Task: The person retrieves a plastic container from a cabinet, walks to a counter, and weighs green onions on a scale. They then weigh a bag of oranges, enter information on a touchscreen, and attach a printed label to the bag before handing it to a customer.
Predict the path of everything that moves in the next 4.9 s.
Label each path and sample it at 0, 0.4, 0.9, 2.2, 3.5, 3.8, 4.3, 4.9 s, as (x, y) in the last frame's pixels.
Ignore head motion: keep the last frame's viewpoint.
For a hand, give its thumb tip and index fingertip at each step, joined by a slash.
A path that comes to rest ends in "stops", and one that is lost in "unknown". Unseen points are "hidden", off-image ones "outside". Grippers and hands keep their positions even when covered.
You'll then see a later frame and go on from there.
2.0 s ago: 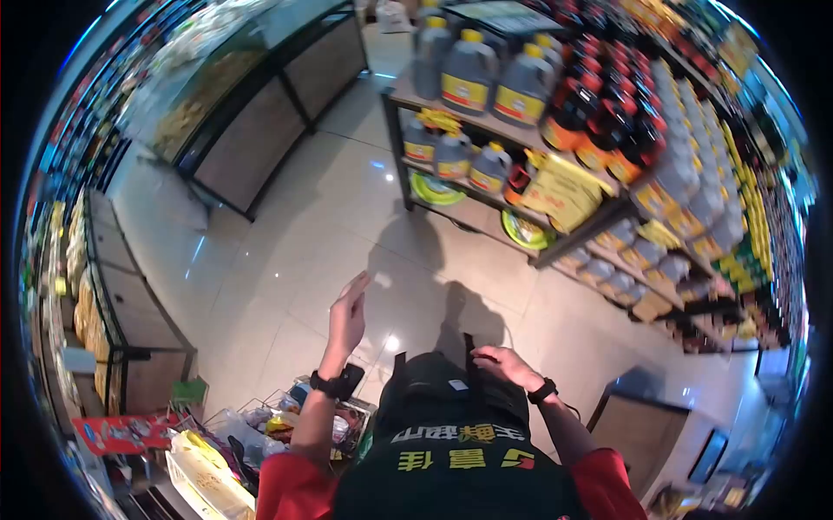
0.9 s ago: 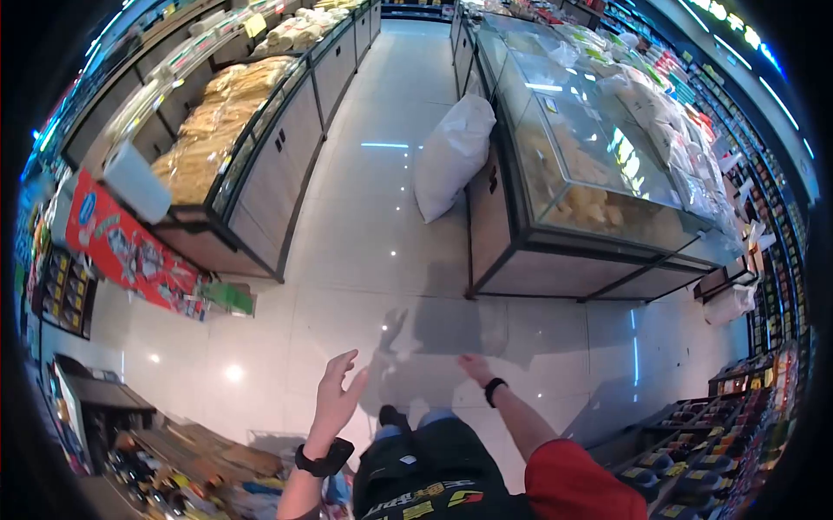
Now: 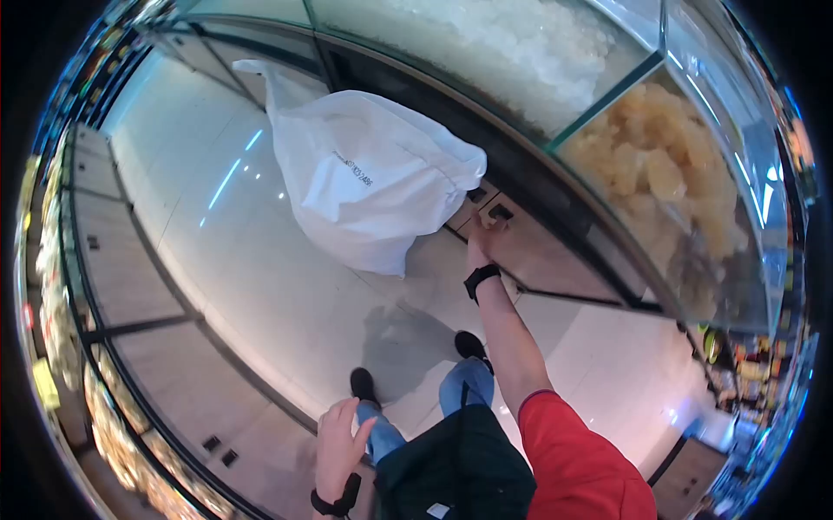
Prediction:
wooden cabinet door: (547, 253) (516, 321) (549, 337) (549, 337) (549, 337) (559, 354) (532, 292) (543, 257)
clear plastic clamshell container: hidden hidden hidden hidden (446, 282) (401, 295) (337, 309) (325, 274)
left hand: (370, 422)/(355, 402) (319, 381)/(314, 359) (435, 302)/(440, 284) (515, 245)/(500, 229) (424, 279)/(425, 266) (366, 308)/(373, 290) (314, 341)/(327, 322) (297, 336)/(302, 305)
right hand: (470, 216)/(496, 217) (457, 346)/(477, 344) (468, 277)/(473, 264) (513, 268)/(525, 253) (488, 347)/(478, 349) (498, 407)/(508, 407) (450, 279)/(465, 272) (492, 217)/(491, 214)

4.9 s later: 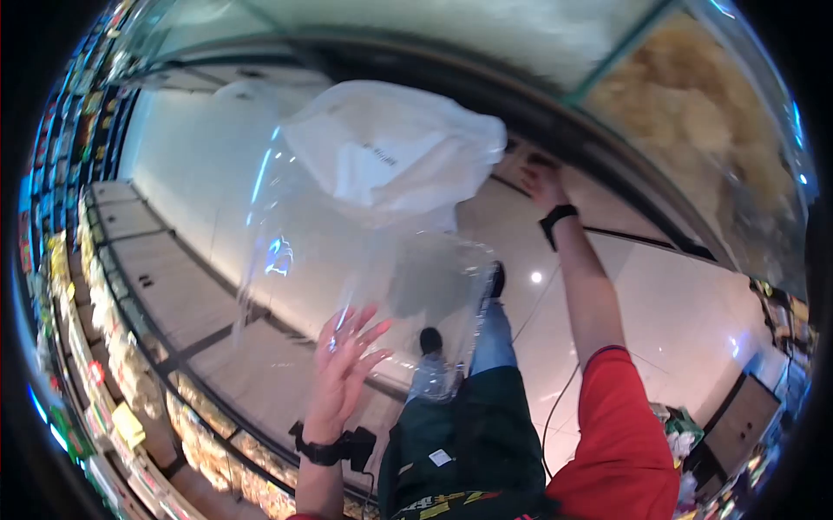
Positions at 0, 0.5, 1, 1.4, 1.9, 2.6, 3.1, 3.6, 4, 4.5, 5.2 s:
clear plastic clamshell container: (364, 279) (531, 366) hidden hidden hidden hidden (770, 422) hidden hidden hidden hidden
left hand: (351, 341)/(352, 308) (495, 434)/(501, 381) unknown
right hand: (529, 165)/(528, 162) (575, 339)/(570, 327) (637, 489)/(632, 487) unknown

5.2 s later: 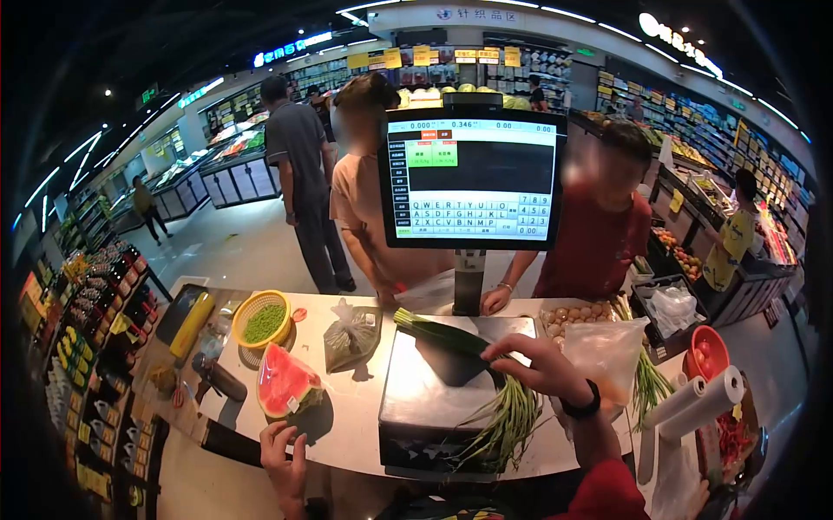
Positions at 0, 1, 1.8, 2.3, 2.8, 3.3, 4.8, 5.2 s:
left hand: (303, 440)/(293, 431) (261, 460)/(255, 455) (265, 446)/(259, 439) (267, 447)/(262, 441) (282, 436)/(284, 438) (352, 442)/(350, 441) (364, 441)/(361, 437) (357, 444)/(355, 440)
right hand: (494, 368)/(491, 357) (396, 200)/(410, 186) (416, 207)/(427, 200) (462, 217)/(472, 217) (557, 264)/(560, 254) (528, 275)/(535, 275) (523, 236)/(529, 235) (541, 223)/(546, 222)

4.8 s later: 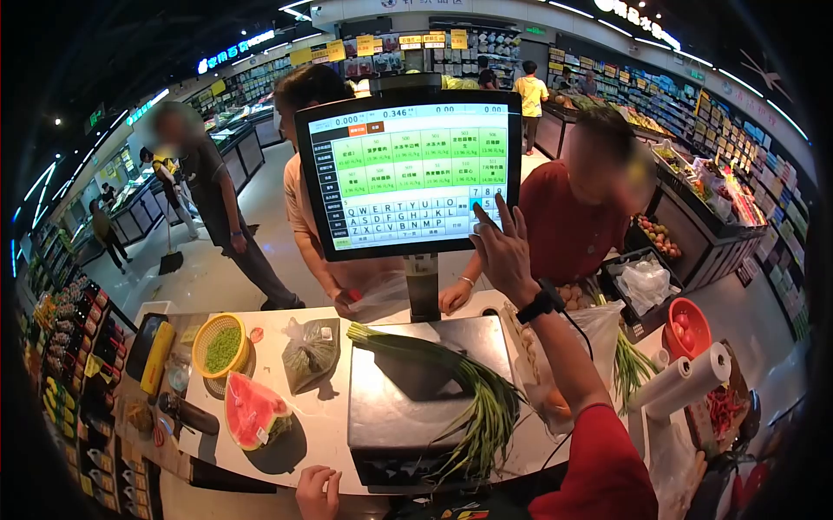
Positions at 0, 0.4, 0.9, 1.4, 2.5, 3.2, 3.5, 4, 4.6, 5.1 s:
bunch of green onions: (462, 369) (462, 369) (462, 369) (462, 369) (462, 369) (462, 369) (462, 363) (457, 362) (416, 358) (327, 330)
left hand: (334, 478)/(331, 473) (328, 481)/(325, 477) (327, 486)/(321, 487) (311, 495)/(308, 494) (361, 480)/(356, 477) (295, 482)/(292, 480) (299, 471)/(296, 469) (310, 484)/(306, 482) (300, 485)/(297, 484) (272, 491)/(272, 490)
right hand: (478, 235)/(484, 234) (497, 218)/(503, 217) (427, 229)/(436, 226) (381, 214)/(392, 203) (543, 417)/(545, 413) (440, 334)/(443, 339) (446, 351)/(461, 350) (454, 361)/(453, 356) (399, 346)/(403, 346) (323, 290)/(326, 290)

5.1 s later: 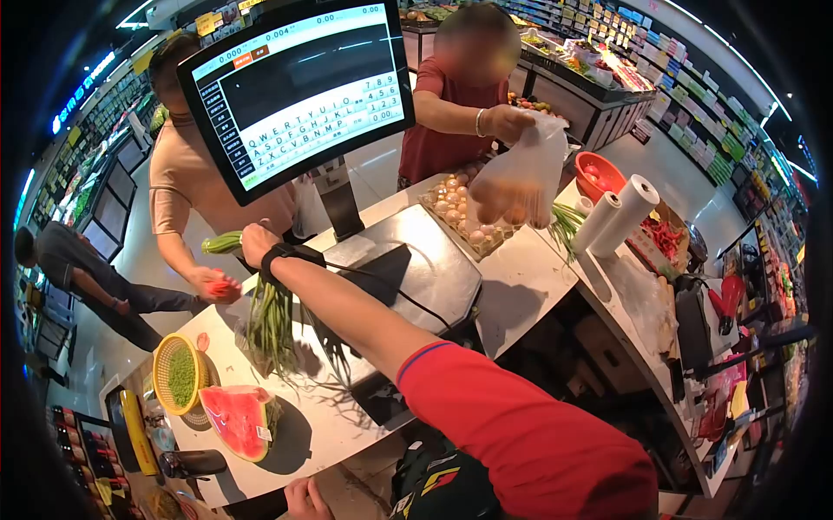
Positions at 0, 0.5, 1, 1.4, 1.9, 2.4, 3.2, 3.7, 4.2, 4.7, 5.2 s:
bunch of green onions: (267, 283) (253, 278) (233, 213) hidden hidden hidden hidden hidden hidden hidden hidden
plastic bag of oranges: (518, 182) (518, 182) (518, 182) (450, 237) (391, 255) (380, 271) stops
left hand: (311, 481)/(310, 479) (315, 483)/(312, 482) (334, 385)/(322, 370) (449, 231)/(427, 201) (395, 244)/(379, 245) (371, 373)/(344, 364) (348, 439)/(341, 439) (352, 430)/(345, 431) stops
right hand: (246, 247)/(248, 246) (228, 216)/(234, 215) (485, 274)/(491, 272) (472, 289)/(473, 241) (428, 265)/(414, 241) (428, 184)/(426, 176) (390, 145)/(404, 131) (381, 130)/(393, 122) (374, 131)/(385, 124) (384, 128)/(395, 121) (390, 117)/(401, 115)

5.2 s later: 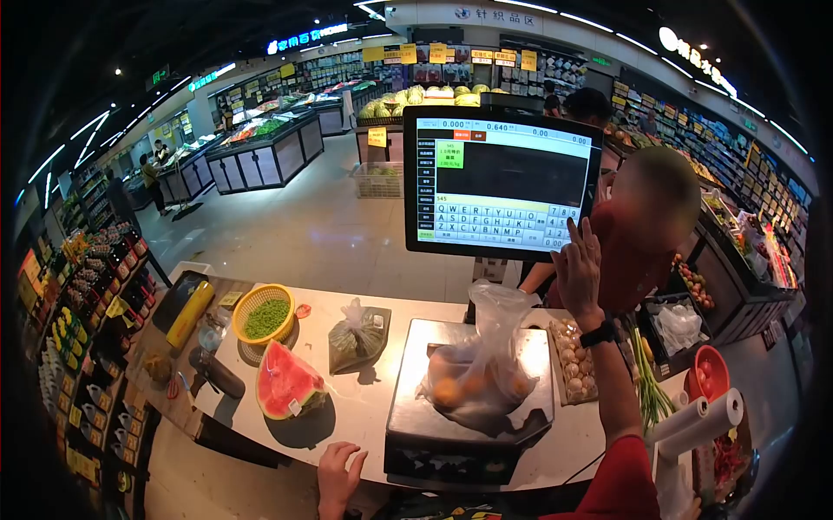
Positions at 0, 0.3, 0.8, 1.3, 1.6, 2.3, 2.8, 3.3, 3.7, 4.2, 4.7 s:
left hand: (365, 456)/(356, 452) (363, 459)/(359, 455) (356, 462)/(353, 458) outside outside outside outside unknown
right hand: (558, 253)/(567, 254) (562, 269)/(565, 270) (557, 286)/(557, 279) (545, 362)/(544, 352) (584, 406)/(584, 399) (603, 412)/(603, 406) (505, 283)/(511, 272) (445, 201)/(455, 186) (454, 187)/(456, 179) (460, 192)/(466, 176) (550, 451)/(556, 436)

